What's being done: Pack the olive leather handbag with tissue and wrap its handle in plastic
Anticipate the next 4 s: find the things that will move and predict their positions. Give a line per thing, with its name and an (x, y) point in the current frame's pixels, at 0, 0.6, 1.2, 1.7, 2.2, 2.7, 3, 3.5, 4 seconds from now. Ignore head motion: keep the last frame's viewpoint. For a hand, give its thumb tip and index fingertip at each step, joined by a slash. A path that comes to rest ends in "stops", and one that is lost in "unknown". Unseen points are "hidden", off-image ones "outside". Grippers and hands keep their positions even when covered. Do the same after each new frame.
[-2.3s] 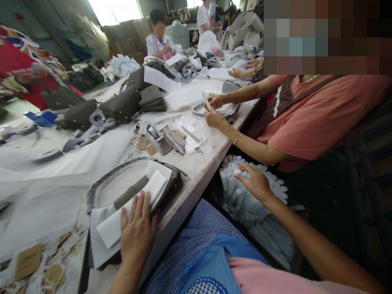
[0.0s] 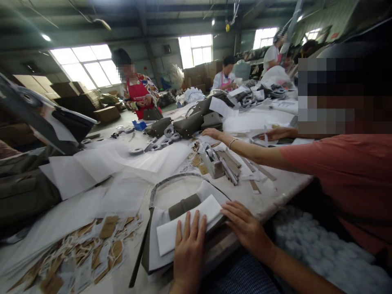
olive leather handbag with white padding: (187, 225) (183, 224) (177, 220) (180, 220) (181, 218) (179, 222) (179, 220) (177, 207) (178, 216)
white tissue stuffing roll: hidden (228, 218) (218, 210) (217, 215) (218, 215) (217, 215) (217, 214) (189, 213) (202, 212)
clear plastic wrap strip: hidden hidden hidden (246, 173) (245, 179) (248, 208) (247, 197) (220, 201) hidden
left hand: (196, 236)/(206, 217) (187, 243)/(198, 222) (192, 234)/(193, 218) (197, 233)/(196, 217) (196, 233)/(196, 216) (194, 233)/(196, 217) (194, 233)/(197, 217) (181, 229)/(168, 216) (184, 232)/(177, 218)
right hand: (231, 222)/(222, 210) (223, 222)/(217, 208) (218, 217)/(212, 210) (248, 178)/(244, 178) (249, 181)/(251, 183) (258, 241)/(255, 243) (257, 188)/(256, 178) (225, 185)/(224, 190) (189, 176)/(189, 172)

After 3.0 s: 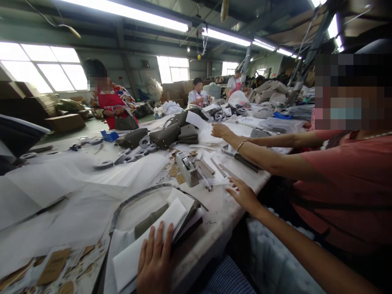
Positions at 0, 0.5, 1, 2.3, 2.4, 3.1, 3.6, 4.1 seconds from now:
olive leather handbag with white padding: (154, 237) (151, 221) (148, 230) (152, 233) (151, 231) stops
white tissue stuffing roll: (192, 220) (163, 224) (177, 221) hidden hidden hidden hidden hidden
clear plastic wrap strip: (219, 200) (195, 208) hidden (164, 180) (172, 188) (181, 217) (174, 209) (176, 212)
left hand: (169, 246)/(171, 227) (154, 244)/(138, 231) (158, 247)/(149, 231) (166, 241)/(170, 224) (164, 240)/(169, 223) (166, 237)/(170, 219) (178, 236)/(177, 213) (181, 227)/(177, 212)
right hand: (227, 190)/(225, 181) (199, 191)/(199, 196) (165, 186)/(165, 182) (161, 188)/(161, 188) (167, 197)/(165, 197) (190, 217)/(177, 222) (191, 220)/(178, 223) (188, 208)/(176, 212)

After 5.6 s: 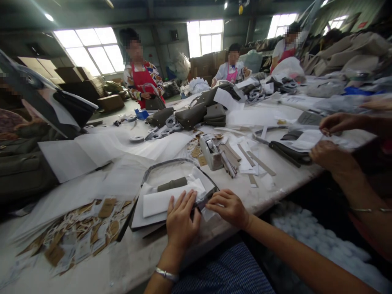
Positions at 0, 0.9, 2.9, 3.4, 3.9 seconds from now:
olive leather handbag with white padding: (171, 203) (171, 202) (192, 184) (199, 182) (172, 199)
clear plastic wrap strip: (202, 200) (203, 193) (195, 176) (198, 175) (202, 184)
right hand: (211, 204)/(204, 206) (219, 208)/(217, 205) (201, 198)/(196, 196) (203, 201)/(198, 197) (223, 219)/(218, 201)

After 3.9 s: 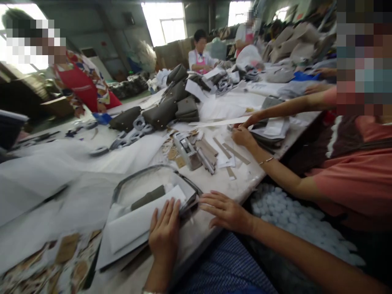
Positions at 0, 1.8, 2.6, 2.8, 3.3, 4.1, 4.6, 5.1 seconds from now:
olive leather handbag with white padding: (146, 222) (151, 213) (142, 223) (144, 222) (145, 221) (149, 219) (148, 221) (150, 218)
clear plastic wrap strip: (179, 194) (178, 196) (177, 208) (178, 207) stops
small piece of clear tape: hidden hidden hidden hidden hidden (183, 147) (196, 165) (203, 170)
left hand: (175, 216)/(177, 201) (174, 219)/(181, 205) (175, 217)/(178, 210) (174, 218)/(176, 210) (173, 217)/(177, 205) stops
right hand: (206, 227)/(198, 209) (205, 247)/(199, 252) (175, 200)/(174, 204) (175, 201)/(175, 202) (176, 190)/(175, 191) (176, 139)/(177, 142) (194, 161)/(196, 165) (201, 164)/(203, 168)

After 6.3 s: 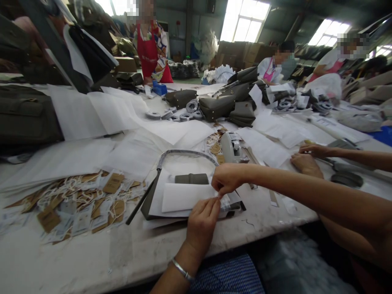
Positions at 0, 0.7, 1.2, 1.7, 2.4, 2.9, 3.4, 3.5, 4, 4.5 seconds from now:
olive leather handbag with white padding: (190, 198) (189, 197) (191, 196) (191, 196) (191, 197) (191, 194) (189, 195) (193, 191) (195, 190) (192, 192)
clear plastic wrap strip: (224, 201) (224, 200) (223, 199) (223, 198) (223, 199) (223, 201) (220, 191) (219, 186) (222, 189) (218, 182)
small piece of clear tape: (219, 197) (217, 195) (214, 189) (213, 188) hidden hidden hidden hidden hidden hidden
left hand: (218, 209)/(222, 200) (218, 209)/(222, 206) (219, 209)/(223, 207) (219, 208)/(223, 207) (219, 209)/(223, 206) (219, 209)/(223, 208) (195, 220)/(208, 203) (180, 217)/(194, 196) (173, 211)/(183, 197) (178, 222)/(180, 203)
right hand: (221, 197)/(220, 193) (219, 198)/(217, 189) (213, 190)/(211, 181) (211, 189)/(211, 181) (209, 187)/(205, 175) (206, 179)/(208, 180) (221, 209)/(211, 194) (226, 202)/(215, 192) (217, 215)/(220, 210) (196, 228)/(195, 215)

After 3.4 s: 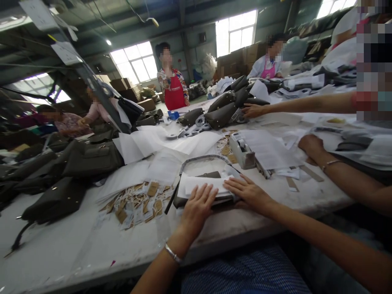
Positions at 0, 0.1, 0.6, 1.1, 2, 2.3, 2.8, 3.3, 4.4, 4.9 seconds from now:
olive leather handbag with white padding: (205, 188) (208, 185) (210, 184) (206, 184) (209, 184) (211, 182) (210, 183) (208, 184) hidden (190, 174)
clear plastic wrap strip: (229, 181) (228, 178) (232, 179) (226, 174) (230, 175) (231, 175) (230, 173) (229, 174) hidden (195, 161)
clear plastic wrap strip: hidden hidden hidden hidden (282, 175) (282, 175) (275, 197) (269, 215) (219, 195) (215, 208)
left hand: (212, 206)/(218, 189) (201, 206)/(208, 187) (196, 202)/(200, 189) (200, 209)/(197, 192) (201, 205)/(203, 192) (200, 205)/(203, 192) (201, 206)/(202, 192) (199, 205)/(200, 192) unknown
right hand: (236, 198)/(224, 186) (239, 191)/(226, 183) (230, 200)/(233, 197) (211, 208)/(210, 200) (290, 174)/(284, 172) (287, 175)/(286, 178) (272, 225)/(273, 227) (283, 178)/(288, 177) (209, 167)/(211, 171) (208, 199)/(205, 183)

